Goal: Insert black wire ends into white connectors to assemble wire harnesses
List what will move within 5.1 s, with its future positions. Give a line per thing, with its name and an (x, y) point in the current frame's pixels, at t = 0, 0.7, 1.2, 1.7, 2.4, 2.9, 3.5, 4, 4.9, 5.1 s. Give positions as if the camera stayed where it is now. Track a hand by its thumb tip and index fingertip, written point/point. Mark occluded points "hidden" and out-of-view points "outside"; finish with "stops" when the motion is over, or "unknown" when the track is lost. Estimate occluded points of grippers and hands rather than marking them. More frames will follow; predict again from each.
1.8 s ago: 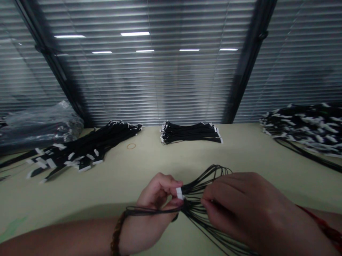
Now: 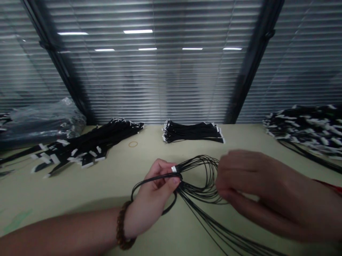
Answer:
black wire harness with white connector: (183, 181) (185, 185) (182, 180) (184, 183) (186, 193) (188, 196) (192, 194) (182, 179) (182, 177) (185, 183)
left hand: (180, 177)/(174, 173) (183, 181)/(176, 176) (179, 177)/(174, 172) (181, 180)/(176, 174) (184, 190)/(178, 181) (183, 191)/(180, 185) (191, 192)/(185, 185) (180, 173)/(176, 168) (178, 173)/(174, 167) (181, 180)/(177, 172)
right hand: (224, 188)/(223, 197) (195, 202)/(196, 212) (218, 183)/(221, 202) (309, 86)/(258, 132) (211, 194)/(207, 197) (216, 198)/(210, 200) (205, 194)/(200, 196) (209, 204)/(216, 216) unknown

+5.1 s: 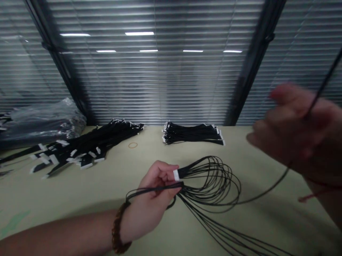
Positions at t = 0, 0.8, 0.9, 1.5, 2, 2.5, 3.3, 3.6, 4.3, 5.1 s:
black wire harness with white connector: (185, 186) (185, 195) (185, 196) (186, 199) (190, 206) (193, 198) (181, 179) (183, 184) stops
left hand: (181, 183)/(177, 175) (178, 189)/(180, 180) (179, 190)/(180, 181) (180, 193)/(178, 184) (184, 200)/(185, 191) (191, 198)/(186, 189) (179, 176)/(174, 171) (181, 179)/(175, 174) stops
right hand: (256, 130)/(236, 153) (228, 192)/(234, 203) (227, 193)/(235, 206) (227, 197)/(235, 213) (224, 202)/(228, 217) (206, 198)/(207, 202) (225, 213)/(237, 231) (198, 202)/(207, 217) (191, 198)/(202, 214) (196, 199)/(193, 202)

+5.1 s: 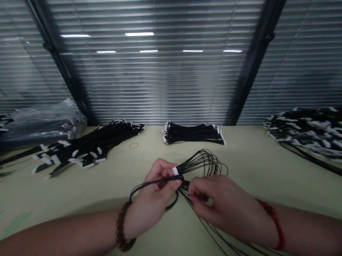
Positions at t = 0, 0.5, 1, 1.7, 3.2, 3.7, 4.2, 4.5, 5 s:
black wire harness with white connector: (184, 182) (181, 177) (184, 185) (192, 203) (193, 202) (193, 202) (193, 205) (193, 206) (195, 209)
left hand: (181, 177)/(175, 173) (178, 172)/(173, 169) (180, 181)/(173, 174) (188, 199)/(185, 191) (186, 198)/(185, 193) (186, 198)/(184, 192) (186, 201)/(184, 194) (184, 201)/(185, 192) (190, 206)/(186, 196)

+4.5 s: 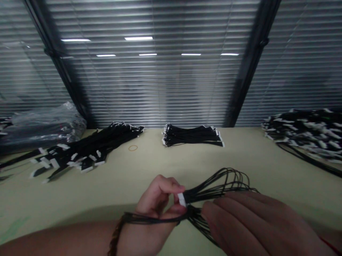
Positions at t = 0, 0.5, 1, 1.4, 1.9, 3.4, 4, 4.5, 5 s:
black wire harness with white connector: (190, 208) (192, 211) (193, 214) (183, 183) (181, 183) (186, 197) (188, 206) (189, 208) (191, 209)
left hand: (182, 203)/(182, 195) (187, 208)/(183, 199) (187, 209)/(186, 203) (182, 181)/(175, 177) (179, 178)/(171, 174) (179, 192)/(177, 185) (181, 201)/(181, 192) (182, 203)/(182, 194) (183, 205)/(183, 196)
right hand: (227, 227)/(207, 218) (231, 223)/(207, 217) (226, 220)/(203, 220) (224, 202)/(218, 201) (194, 202)/(195, 212) (237, 191)/(249, 205) (227, 205)/(230, 216) (228, 210)/(228, 222) (231, 213)/(228, 227)

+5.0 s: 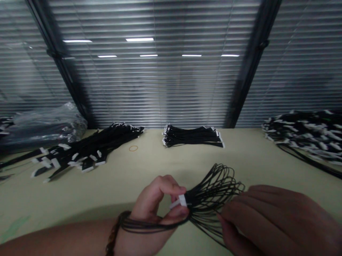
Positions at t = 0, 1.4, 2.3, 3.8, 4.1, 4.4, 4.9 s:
black wire harness with white connector: (191, 210) (196, 214) (177, 172) (181, 178) (180, 178) (180, 178) (182, 183)
left hand: (183, 205)/(184, 196) (190, 214)/(189, 203) (174, 166)/(168, 163) (179, 176)/(172, 171) (178, 175)/(172, 170) (178, 175)/(172, 171) (178, 181)/(173, 175)
right hand: (231, 213)/(228, 227) (212, 217)/(210, 227) (221, 207)/(219, 219) (194, 199)/(190, 204) (194, 195)/(190, 200) (200, 192)/(196, 200) unknown

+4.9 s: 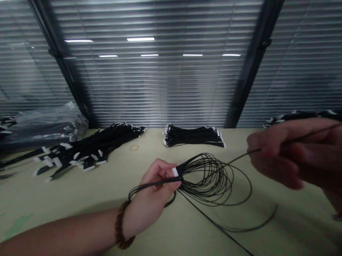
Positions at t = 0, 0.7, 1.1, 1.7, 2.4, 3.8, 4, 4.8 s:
black wire harness with white connector: (183, 182) (184, 186) (188, 200) (189, 201) (189, 186) (181, 174) (182, 180) (194, 204)
left hand: (180, 180)/(174, 174) (178, 183)/(174, 175) (181, 197)/(179, 185) (182, 199)/(181, 188) (187, 185)/(182, 179) (177, 171)/(172, 166) (178, 177)/(174, 169) (188, 205)/(190, 196)

